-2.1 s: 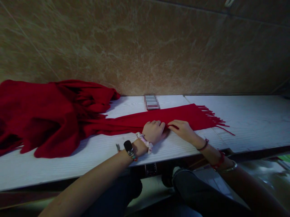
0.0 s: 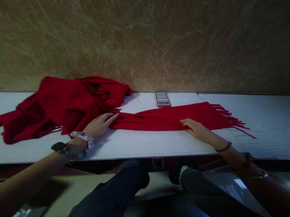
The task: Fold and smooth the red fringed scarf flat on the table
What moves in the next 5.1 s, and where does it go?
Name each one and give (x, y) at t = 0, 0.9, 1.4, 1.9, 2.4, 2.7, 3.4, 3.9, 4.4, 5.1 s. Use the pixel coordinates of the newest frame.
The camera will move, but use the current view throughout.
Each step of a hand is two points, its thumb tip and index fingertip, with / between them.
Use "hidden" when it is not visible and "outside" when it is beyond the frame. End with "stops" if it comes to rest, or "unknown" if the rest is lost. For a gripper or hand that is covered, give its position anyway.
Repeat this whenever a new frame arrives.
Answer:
left hand: (108, 123)/(119, 115) (133, 128)/(144, 126) (147, 123)/(151, 121) (132, 118)/(135, 117) (144, 139)/(148, 131) (144, 131)/(155, 128) (158, 132)/(157, 133) (150, 135)/(159, 132) (154, 134)/(159, 132) (159, 131)/(161, 124)
right hand: (185, 128)/(180, 127) (183, 130)/(175, 128) (182, 130)/(175, 129) (184, 129)/(175, 127) (182, 131)/(175, 129) (182, 131)/(175, 130) (183, 131)/(176, 130) (185, 131)/(178, 130) (184, 131)/(178, 130) (176, 130)/(172, 121)

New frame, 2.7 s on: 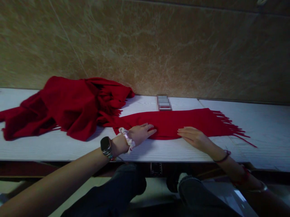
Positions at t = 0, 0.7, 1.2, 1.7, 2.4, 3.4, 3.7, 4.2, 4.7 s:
left hand: (144, 134)/(156, 132) (158, 137)/(158, 138) (151, 139)/(159, 136) (154, 139)/(159, 137) (159, 135)/(162, 128) (166, 129)/(160, 118) (164, 130)/(158, 120) (164, 123)/(158, 115) (164, 122)/(159, 114)
right hand: (183, 137)/(176, 136) (184, 137)/(177, 136) (186, 137)/(179, 136) (184, 137)/(179, 136) (177, 135)/(173, 126) (176, 126)/(178, 117) (180, 129)/(182, 120) (178, 126)/(181, 117) (181, 121)/(182, 112)

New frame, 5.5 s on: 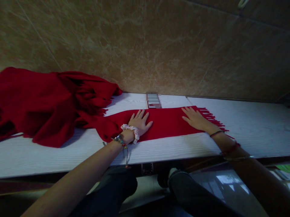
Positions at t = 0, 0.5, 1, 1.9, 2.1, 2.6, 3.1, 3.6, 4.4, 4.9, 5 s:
left hand: (151, 122)/(148, 113) (151, 122)/(147, 113) (151, 126)/(148, 120) (148, 130)/(150, 130) (145, 130)/(149, 129) (148, 130)/(151, 131) (175, 130)/(176, 130) (170, 137)/(176, 132) (172, 133)/(172, 133) (167, 128)/(169, 129) (167, 129)/(169, 129)
right hand: (182, 117)/(181, 109) (188, 113)/(185, 109) (167, 133)/(162, 126) (188, 128)/(180, 125) (189, 126)/(185, 127) (190, 126)/(185, 125) (193, 126)/(189, 126) (199, 129)/(196, 131) (188, 134)/(181, 134) (184, 129)/(182, 127) (185, 128)/(183, 127)

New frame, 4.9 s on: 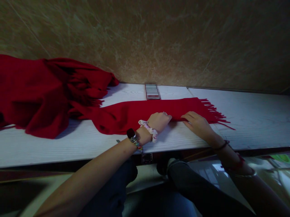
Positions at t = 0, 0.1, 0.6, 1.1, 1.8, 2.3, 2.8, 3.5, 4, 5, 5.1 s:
left hand: (166, 120)/(167, 121) (166, 120)/(167, 121) (171, 124)/(171, 125) (173, 131)/(172, 121) (175, 128)/(178, 122) (168, 122)/(170, 122) (170, 122)/(169, 123) (175, 135)/(178, 125) (175, 134)/(177, 122) (161, 118)/(155, 107) (161, 119)/(154, 107)
right hand: (183, 120)/(181, 119) (184, 119)/(182, 119) (187, 122)/(185, 123) (191, 124)/(187, 125) (186, 122)/(182, 116) (186, 122)/(178, 121) (184, 121)/(182, 121) (186, 124)/(183, 126) (183, 121)/(178, 114) (169, 115)/(167, 106) (175, 115)/(172, 107)

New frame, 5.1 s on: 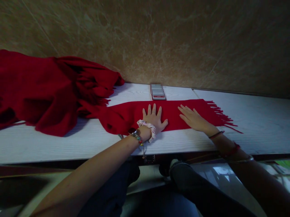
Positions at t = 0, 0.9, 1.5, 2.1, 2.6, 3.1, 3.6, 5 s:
left hand: (167, 120)/(160, 108) (168, 120)/(160, 109) (167, 120)/(160, 108) (168, 119)/(160, 108) (166, 119)/(159, 108) (152, 120)/(149, 110) (134, 127)/(145, 125) (130, 131)/(137, 130)
right hand: (181, 116)/(177, 108) (198, 105)/(197, 101) (190, 105)/(187, 100) (174, 117)/(172, 107) (180, 115)/(179, 107) (169, 122)/(166, 112) (168, 129)/(157, 126) (161, 130)/(158, 129)

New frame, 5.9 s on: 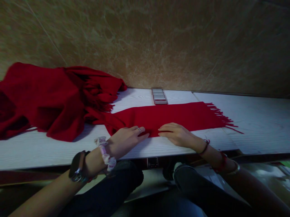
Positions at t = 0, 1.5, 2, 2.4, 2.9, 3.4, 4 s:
left hand: (134, 137)/(148, 135) (137, 130)/(143, 127) (132, 131)/(141, 125) (139, 124)/(145, 120) (138, 125)/(143, 117) (137, 125)/(138, 116) (136, 125)/(136, 114)
right hand: (165, 136)/(158, 135) (157, 130)/(152, 125) (156, 125)/(153, 120) (155, 122)/(151, 119) (151, 117)/(147, 115) (148, 114)/(142, 114) (142, 113)/(138, 108)

